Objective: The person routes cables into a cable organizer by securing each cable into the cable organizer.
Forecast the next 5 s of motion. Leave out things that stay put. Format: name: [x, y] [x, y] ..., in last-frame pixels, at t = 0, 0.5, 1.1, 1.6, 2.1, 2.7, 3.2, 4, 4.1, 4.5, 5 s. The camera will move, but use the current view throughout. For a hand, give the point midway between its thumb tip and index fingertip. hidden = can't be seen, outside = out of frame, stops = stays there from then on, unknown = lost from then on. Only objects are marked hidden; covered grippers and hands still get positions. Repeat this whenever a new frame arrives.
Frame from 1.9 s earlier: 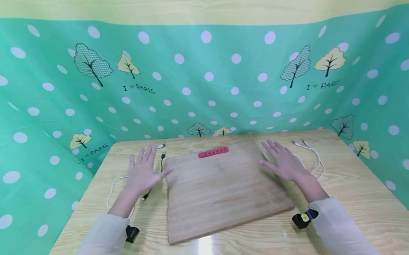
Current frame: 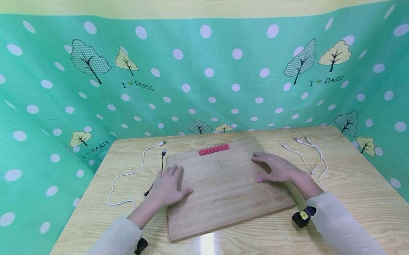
left hand: [183, 179] [186, 184] [187, 186] [187, 186] [187, 183] [187, 180] stops

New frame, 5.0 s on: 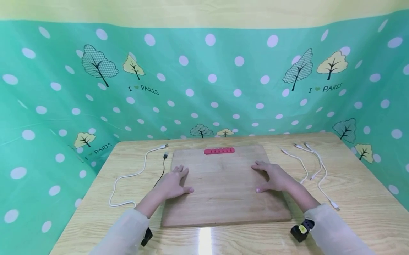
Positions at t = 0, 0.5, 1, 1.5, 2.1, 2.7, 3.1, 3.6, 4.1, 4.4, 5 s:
left hand: [188, 180] [189, 177] [189, 178] [189, 178] [188, 178] [188, 180] [188, 178] [188, 178] [187, 178] [183, 175] [176, 168]

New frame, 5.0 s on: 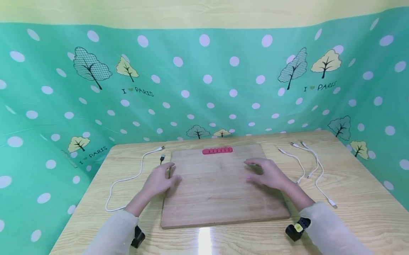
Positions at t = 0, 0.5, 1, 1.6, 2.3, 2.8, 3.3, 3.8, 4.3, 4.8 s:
short black USB cable: [161, 162] [161, 162] [161, 162] [161, 175] [167, 173] [166, 176] [167, 179] [168, 183] [169, 184] [175, 187]
left hand: [173, 170] [164, 164] [159, 161] stops
right hand: [245, 170] [239, 171] [236, 171] [231, 172] [223, 172] [218, 172] [214, 172] [210, 174] [204, 175] [198, 176]

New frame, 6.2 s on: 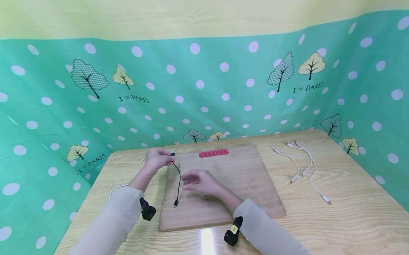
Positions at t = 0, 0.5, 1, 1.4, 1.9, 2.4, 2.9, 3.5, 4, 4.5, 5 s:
short black USB cable: [180, 177] [185, 175] [189, 173] [192, 171] [196, 170] [203, 166] [206, 163] stops
left hand: [170, 157] [173, 155] [175, 153] [179, 154] [187, 151] [192, 147] [195, 144] [200, 143] [204, 145] stops
right hand: [179, 184] [179, 184] [186, 182] [193, 182] [196, 184] [200, 181] [205, 177] [205, 179] stops

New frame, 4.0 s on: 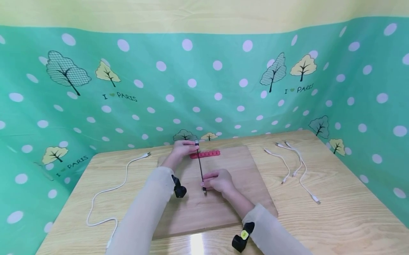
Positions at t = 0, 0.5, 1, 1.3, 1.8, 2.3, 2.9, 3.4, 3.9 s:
left hand: [195, 146] [193, 146] [194, 147] [194, 149] [194, 149] [195, 149] [193, 149] [188, 148] [178, 149]

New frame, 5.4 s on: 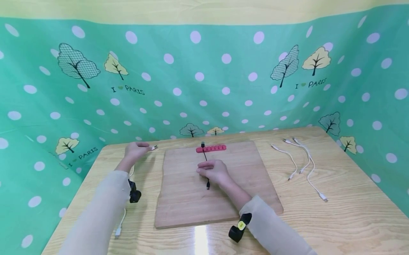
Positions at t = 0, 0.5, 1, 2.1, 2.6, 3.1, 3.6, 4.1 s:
long single white cable: [132, 170] [133, 171] [133, 172] [137, 181] [137, 184] [138, 184] [139, 184] [143, 185]
left hand: [146, 147] [139, 153] [135, 156] [141, 153] [144, 155] [147, 154] [149, 154] [155, 154]
right hand: [195, 170] [192, 169] [191, 171] [189, 170] [194, 170] [200, 168] [206, 167] [209, 166]

